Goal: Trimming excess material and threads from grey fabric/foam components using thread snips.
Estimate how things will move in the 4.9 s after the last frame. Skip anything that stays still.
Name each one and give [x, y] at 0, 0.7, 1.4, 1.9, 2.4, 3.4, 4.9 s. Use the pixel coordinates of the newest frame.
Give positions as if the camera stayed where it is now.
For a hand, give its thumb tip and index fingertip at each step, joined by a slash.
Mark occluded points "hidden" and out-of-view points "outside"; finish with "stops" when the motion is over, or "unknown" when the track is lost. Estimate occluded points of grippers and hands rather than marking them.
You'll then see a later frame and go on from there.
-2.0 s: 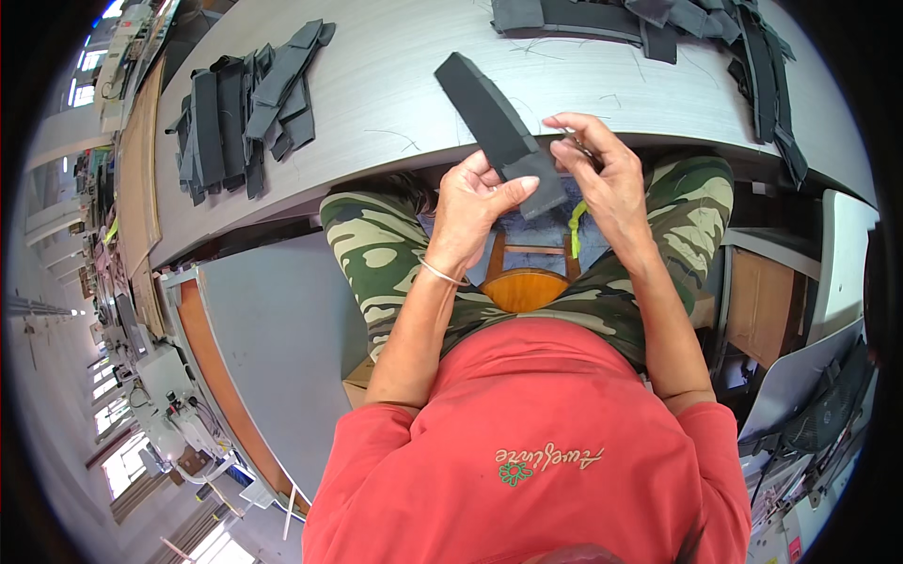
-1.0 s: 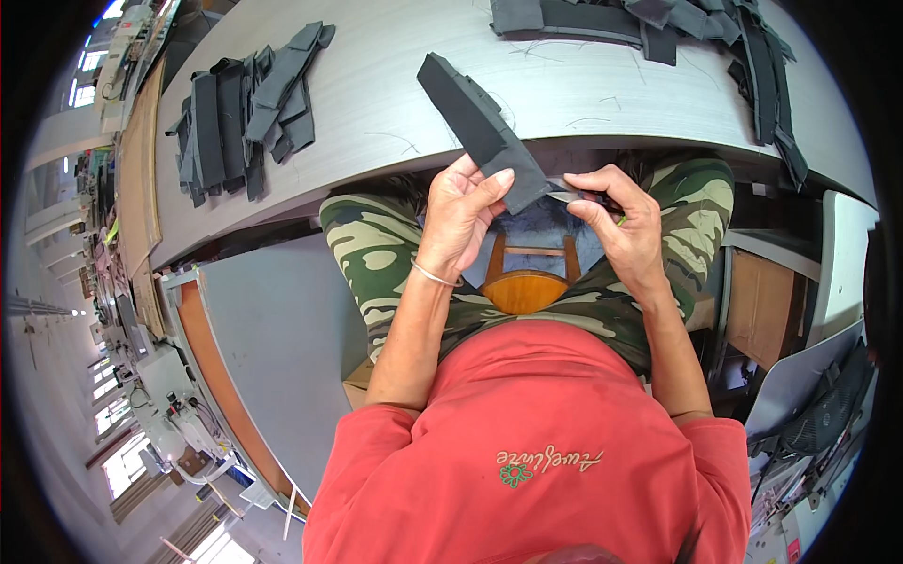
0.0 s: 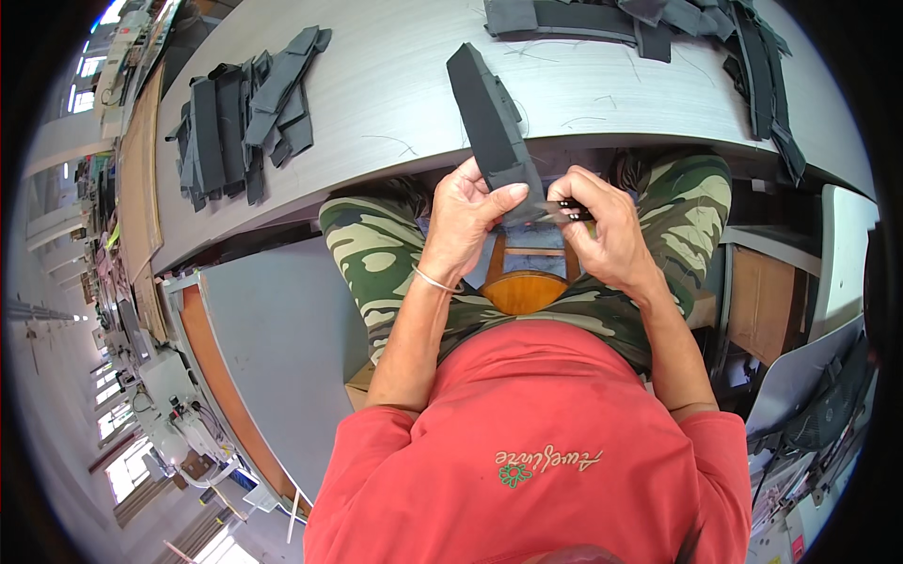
grey fabric and foam strip: [495, 134] [465, 132] [515, 266] [512, 258] [513, 258] [502, 254] [509, 264]
thread snips with neon yellow cord: [564, 210] [564, 194] [595, 180] [585, 159] [550, 175] [547, 199] [542, 201]
left hand: [520, 186]/[518, 159] [484, 167]/[494, 155] [469, 206]/[444, 128] [495, 175]/[514, 166] [499, 177]/[519, 176] [475, 183]/[502, 182] [483, 183]/[508, 185]
right hand: [561, 216]/[558, 203] [556, 204]/[546, 179] [533, 176]/[541, 185] [559, 167]/[562, 137] [555, 179]/[546, 159] [541, 210]/[541, 186] [521, 208]/[530, 185]

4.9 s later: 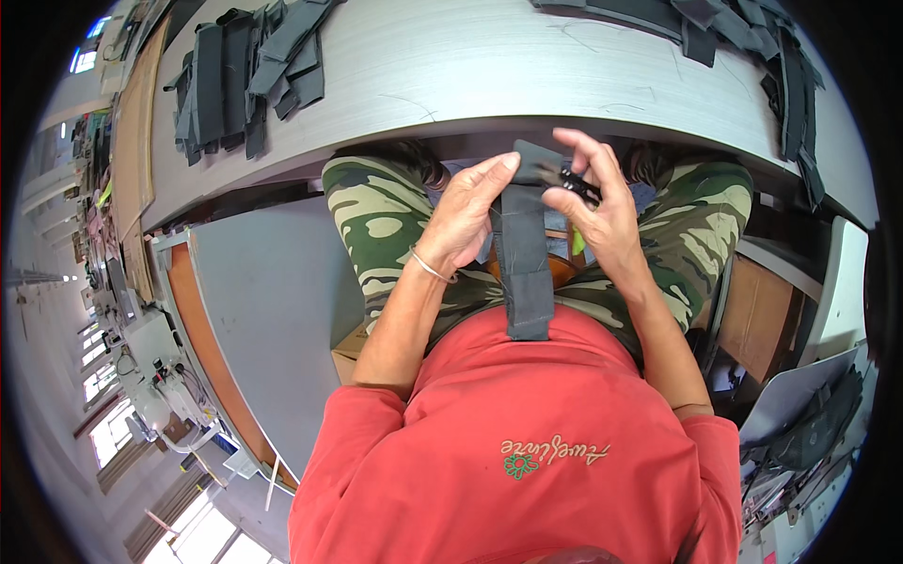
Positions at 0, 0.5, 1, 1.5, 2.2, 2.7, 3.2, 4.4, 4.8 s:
grey fabric and foam strip: [525, 243] [525, 250] [530, 199] [528, 184] [498, 203] [449, 134] [453, 134] [446, 156] [442, 159]
thread snips with neon yellow cord: [569, 182] [620, 203] [613, 178] [612, 180] [550, 261] [598, 192] [556, 171] [508, 161] [502, 160]
left hand: [508, 155]/[532, 160] [517, 238]/[535, 208] [520, 239]/[496, 169] [503, 193]/[502, 135] [494, 185]/[480, 165] [492, 183]/[470, 141] [514, 185]/[472, 128] [492, 184]/[453, 126] [492, 184]/[456, 124]
right hand: [546, 186]/[558, 163] [578, 217]/[585, 207] [565, 198]/[563, 187] [562, 199]/[554, 178] [538, 258]/[528, 226] [558, 192]/[553, 165] [560, 185]/[557, 162] [513, 172]/[523, 160] [518, 178]/[513, 161]

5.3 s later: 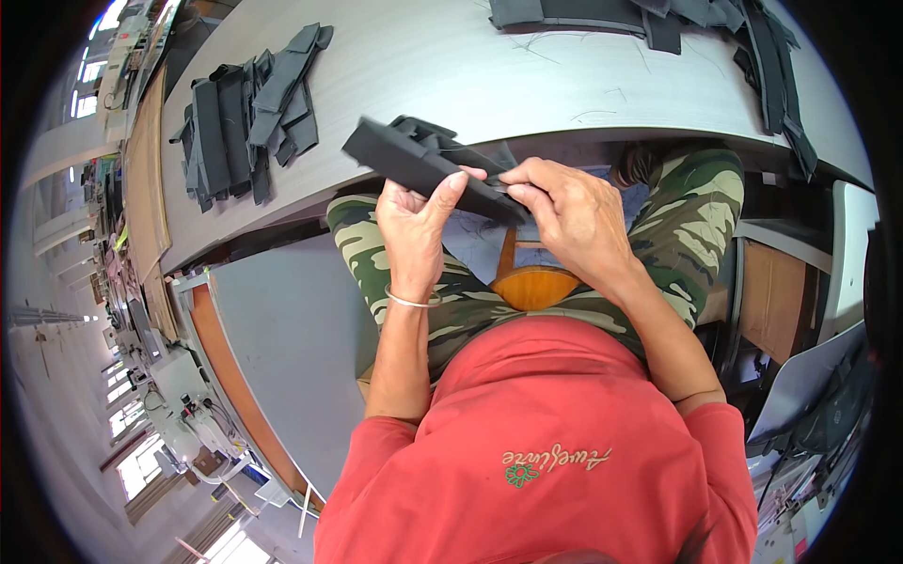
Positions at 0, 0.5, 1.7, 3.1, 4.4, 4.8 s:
grey fabric and foam strip: [430, 166] [486, 198] [496, 192] [489, 188] [489, 196] [493, 202]
thread snips with neon yellow cord: [505, 188] [548, 158] [531, 193] [517, 234] [538, 190] [539, 195]
left hand: [462, 175]/[451, 163] [490, 193]/[465, 154] [505, 204]/[484, 143] [491, 201]/[480, 144] [490, 209]/[488, 149] [492, 215]/[492, 152]
right hand: [520, 188]/[521, 185] [545, 162]/[537, 140] [533, 194]/[528, 180] [525, 235]/[525, 225] [543, 192]/[542, 182] [542, 195]/[543, 187]

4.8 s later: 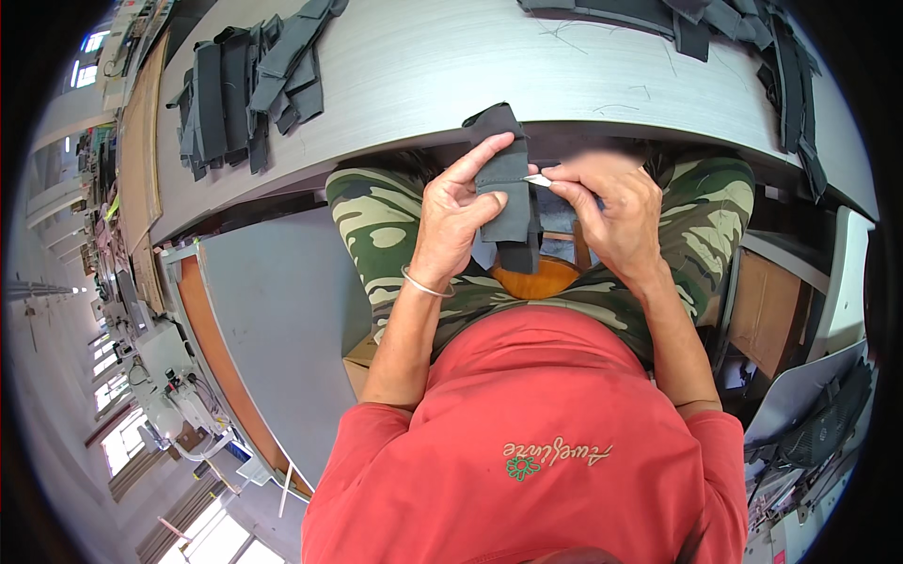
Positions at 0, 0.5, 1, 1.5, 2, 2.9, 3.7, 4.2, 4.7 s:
grey fabric and foam strip: [505, 186] [536, 191] [523, 196] [510, 195] [515, 198] [542, 209] [485, 110] [487, 109] [498, 111]
thread snips with neon yellow cord: [553, 183] [601, 142] [605, 170] [575, 175] [567, 168] [609, 145] [543, 164] [558, 153] [559, 141]
left hand: [503, 199]/[508, 134] [539, 217]/[523, 187] [527, 180]/[530, 162] [513, 160]/[517, 152] [517, 172]/[521, 167] [538, 245]/[530, 222] [498, 157]/[484, 143] [506, 157]/[486, 147] [508, 156]/[494, 149]
right hand: [556, 184]/[558, 176] [567, 144]/[571, 141] [566, 160]/[568, 147] [561, 201]/[561, 152] [575, 174]/[564, 154] [603, 148]/[589, 122] [535, 175]/[538, 155] [550, 163]/[550, 145] [526, 155]/[530, 119]

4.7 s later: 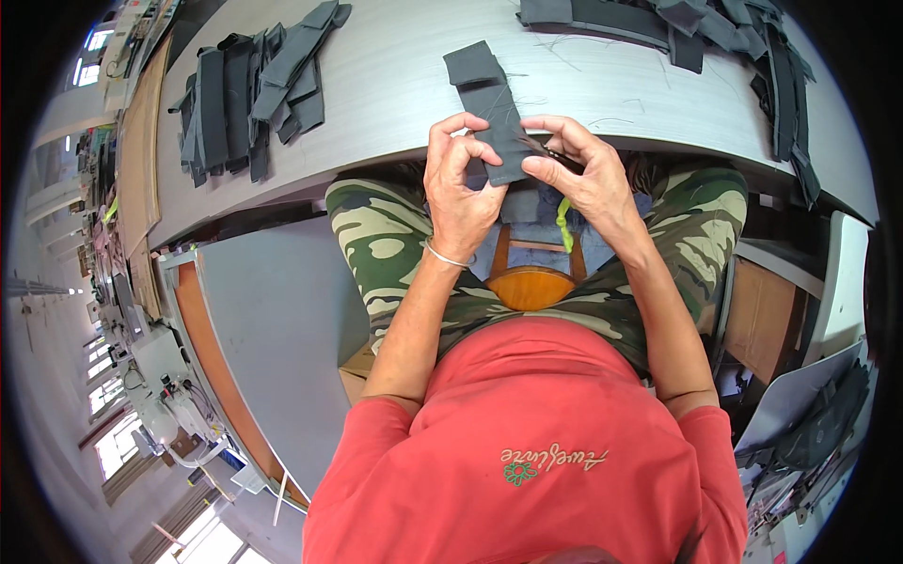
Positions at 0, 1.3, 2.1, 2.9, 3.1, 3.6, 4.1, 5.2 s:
grey fabric and foam strip: [495, 124] [496, 130] [512, 133] [523, 139] stops
thread snips with neon yellow cord: [555, 154] [560, 153] [545, 157] [560, 146] [540, 161] [539, 163] [535, 163] [565, 182]
left hand: [504, 168]/[491, 161] [505, 167]/[501, 143] [520, 189]/[518, 154] [525, 196]/[533, 171] [531, 194]/[535, 165] [529, 196]/[535, 165] [533, 195]/[536, 167] [526, 197]/[525, 164]
right hand: [522, 168]/[526, 132] [554, 167]/[550, 137] [549, 165]/[541, 146] [550, 161]/[543, 136] [549, 172]/[536, 147] [547, 172]/[534, 151] [542, 172]/[529, 151] [536, 179]/[534, 138]

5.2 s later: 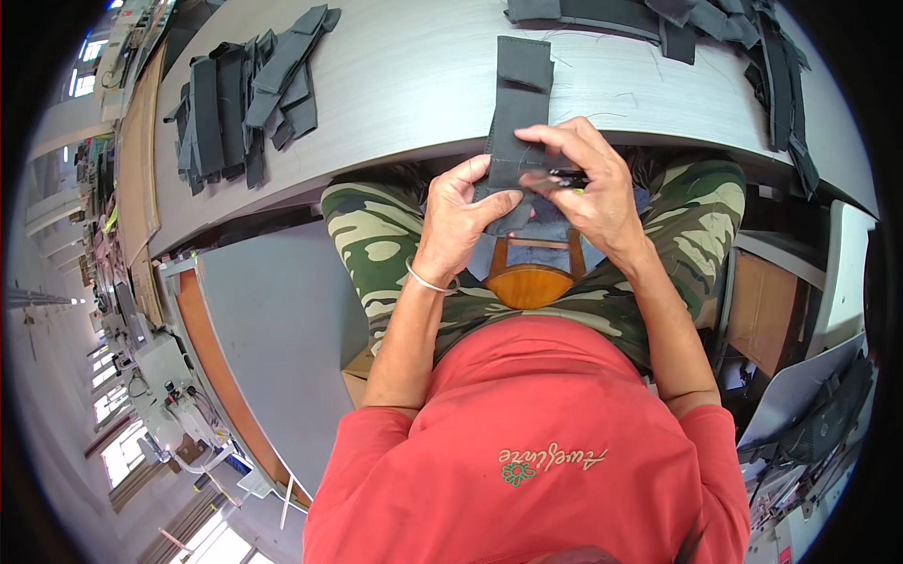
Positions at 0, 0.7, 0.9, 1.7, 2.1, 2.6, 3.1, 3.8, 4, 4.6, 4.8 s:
grey fabric and foam strip: [516, 133] [484, 139] [487, 142] [500, 157] [496, 153] [519, 155] [554, 116] [544, 95] [533, 98] [546, 111] [544, 100]
thread snips with neon yellow cord: [559, 179] [601, 103] [595, 96] [637, 128] [611, 174] [586, 188] [584, 155] [591, 116] [595, 109] [636, 116] [623, 132]
left hand: [520, 196]/[519, 162] [478, 198]/[488, 167] [478, 207]/[491, 174] [481, 221]/[496, 182] [483, 214]/[496, 174] [498, 216]/[513, 177] [535, 206]/[540, 158] [572, 106]/[518, 87] [559, 98]/[528, 81] [553, 81]/[540, 56] [561, 87]/[541, 54]
right hand: [530, 177]/[526, 136] [563, 90]/[565, 79] [562, 90]/[567, 92] [617, 121]/[615, 106] [561, 168]/[566, 132] [549, 184]/[552, 178] [547, 150]/[563, 117] [556, 114]/[564, 121] [566, 106]/[569, 107] [609, 117]/[616, 87] [602, 136]/[602, 110]

